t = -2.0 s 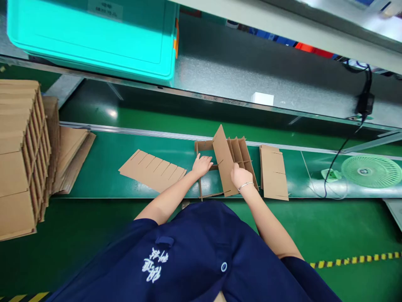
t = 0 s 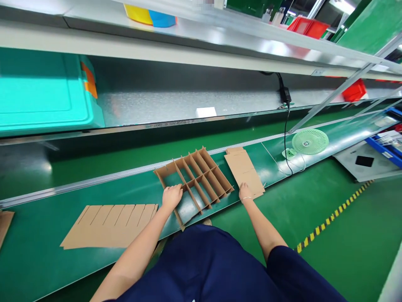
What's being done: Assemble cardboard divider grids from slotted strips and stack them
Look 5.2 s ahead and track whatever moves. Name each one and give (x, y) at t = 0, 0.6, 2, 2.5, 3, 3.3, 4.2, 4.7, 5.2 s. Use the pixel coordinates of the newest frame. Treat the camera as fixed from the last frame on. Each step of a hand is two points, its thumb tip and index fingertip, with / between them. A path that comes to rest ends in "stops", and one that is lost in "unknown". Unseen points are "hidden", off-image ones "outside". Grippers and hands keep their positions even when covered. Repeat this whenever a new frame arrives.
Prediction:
cardboard divider grid: (195, 183) (197, 181) (191, 181) (190, 180) (195, 182) (204, 179) (58, 300) hidden outside
long cardboard strip: (244, 173) (182, 182) (177, 189) (178, 192) (181, 194) hidden hidden hidden hidden
left hand: (181, 190)/(182, 187) (172, 187)/(171, 180) (173, 186)/(172, 179) (161, 189)/(159, 178) (164, 197)/(159, 191) (190, 190)/(186, 183) outside/(56, 298) unknown
right hand: (241, 189)/(242, 182) (201, 192)/(200, 178) (184, 195)/(180, 181) (168, 189)/(169, 179) (184, 179)/(184, 167) (220, 169)/(218, 172) (205, 185)/(202, 186) (158, 220)/(161, 216) unknown

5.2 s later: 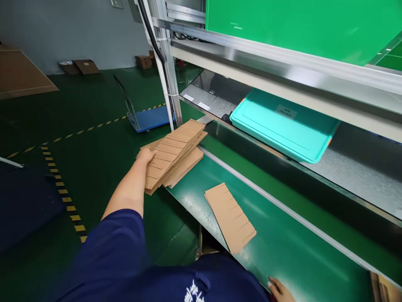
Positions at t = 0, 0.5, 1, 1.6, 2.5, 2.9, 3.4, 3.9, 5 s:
cardboard divider grid: (173, 151) (179, 150) (182, 152) (218, 177) stops
wide many-slotted cardboard strip: (230, 217) (228, 214) (233, 211) (260, 231) (305, 254) (305, 251) (307, 249) stops
long cardboard strip: outside outside outside outside outside outside (348, 300) (339, 288) hidden
left hand: (161, 151)/(155, 149) (179, 169)/(170, 155) (177, 174)/(170, 159) (263, 217)/(261, 213) (305, 257)/(299, 252) (303, 253)/(298, 249) (304, 251)/(299, 249) stops

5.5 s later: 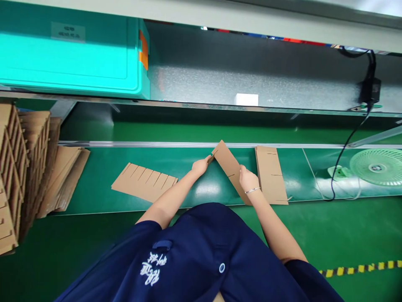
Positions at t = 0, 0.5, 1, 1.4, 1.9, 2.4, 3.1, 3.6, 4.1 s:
long cardboard strip: hidden (228, 165) (235, 171) (240, 173) stops
long cardboard strip: (232, 172) (225, 164) (236, 179) stops
long cardboard strip: (271, 174) (271, 174) (271, 174) (274, 173) (272, 177) (279, 182) (239, 179) (225, 179) (224, 176)
left hand: (208, 164)/(211, 156) (208, 163)/(210, 156) (208, 166)/(210, 159) (208, 165)/(209, 162) (207, 167)/(206, 167) (207, 168)/(208, 167) (210, 163)/(209, 164) (210, 163)/(208, 164) (208, 163)/(207, 161)
right hand: (241, 173)/(239, 168) (226, 166)/(226, 154) (234, 165)/(235, 157) (264, 184)/(267, 181) (261, 186)/(265, 182) (257, 185)/(266, 179) (252, 179)/(251, 170) (235, 181)/(234, 171) (231, 180)/(227, 169)

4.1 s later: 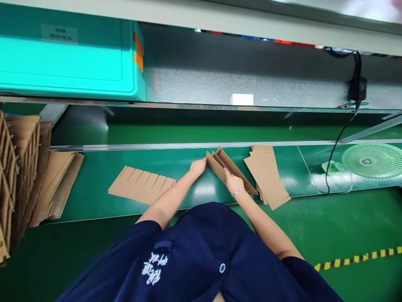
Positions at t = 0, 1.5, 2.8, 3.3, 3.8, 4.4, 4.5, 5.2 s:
wide many-slotted cardboard strip: (205, 161) (204, 162) hidden (203, 162) (197, 169) (193, 164) stops
long cardboard strip: (268, 178) (281, 166) (218, 175) stops
long cardboard strip: hidden (269, 176) (269, 176) (269, 174) (276, 172) (211, 180) stops
right hand: (230, 178)/(225, 168) (287, 178)/(287, 173) (226, 188)/(223, 178) (261, 182)/(271, 176) (281, 187)/(283, 182) (230, 201)/(228, 186) stops

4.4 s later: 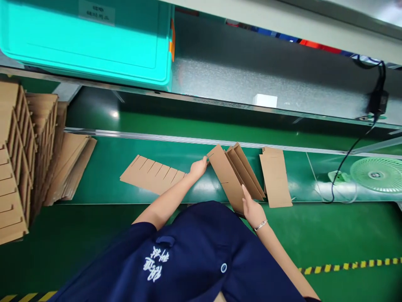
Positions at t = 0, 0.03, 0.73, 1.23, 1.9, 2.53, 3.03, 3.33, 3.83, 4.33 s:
long cardboard strip: (276, 179) (276, 179) (276, 179) (276, 179) (276, 179) (279, 178) (226, 176) (222, 182) (218, 184) (213, 182)
left hand: (206, 164)/(206, 159) (206, 164)/(205, 159) (206, 162)/(206, 149) (206, 161)/(208, 148) (204, 162)/(209, 154) (200, 164)/(200, 154) (199, 164)/(199, 159) (199, 165)/(198, 150) stops
right hand: (244, 200)/(242, 186) (244, 202)/(242, 187) (243, 201)/(242, 186) (239, 199)/(236, 183) (236, 201)/(230, 189) (275, 197)/(276, 190) (246, 197)/(243, 184) (240, 206)/(237, 191) (232, 206)/(227, 191) (229, 205)/(223, 192)

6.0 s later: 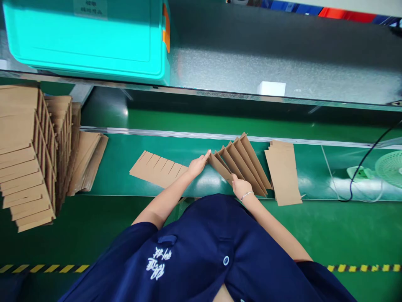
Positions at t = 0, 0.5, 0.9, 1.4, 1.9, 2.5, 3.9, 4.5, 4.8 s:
wide many-slotted cardboard strip: (215, 154) (214, 155) (214, 156) (218, 146) (222, 149) (217, 150) stops
long cardboard strip: (223, 171) (222, 170) (218, 174) (222, 162) (230, 170) stops
long cardboard strip: (284, 173) (284, 173) (284, 173) (284, 173) (290, 170) (300, 166) (222, 175) stops
left hand: (205, 162)/(209, 151) (204, 162)/(208, 151) (203, 161)/(208, 152) (203, 153)/(210, 146) (204, 155)/(215, 149) (207, 157)/(209, 154) (204, 159)/(204, 146) (203, 159)/(205, 147) (204, 160)/(202, 146)
right hand: (233, 182)/(231, 175) (234, 181)/(232, 177) (228, 186)/(228, 184) (231, 172)/(230, 170) unknown

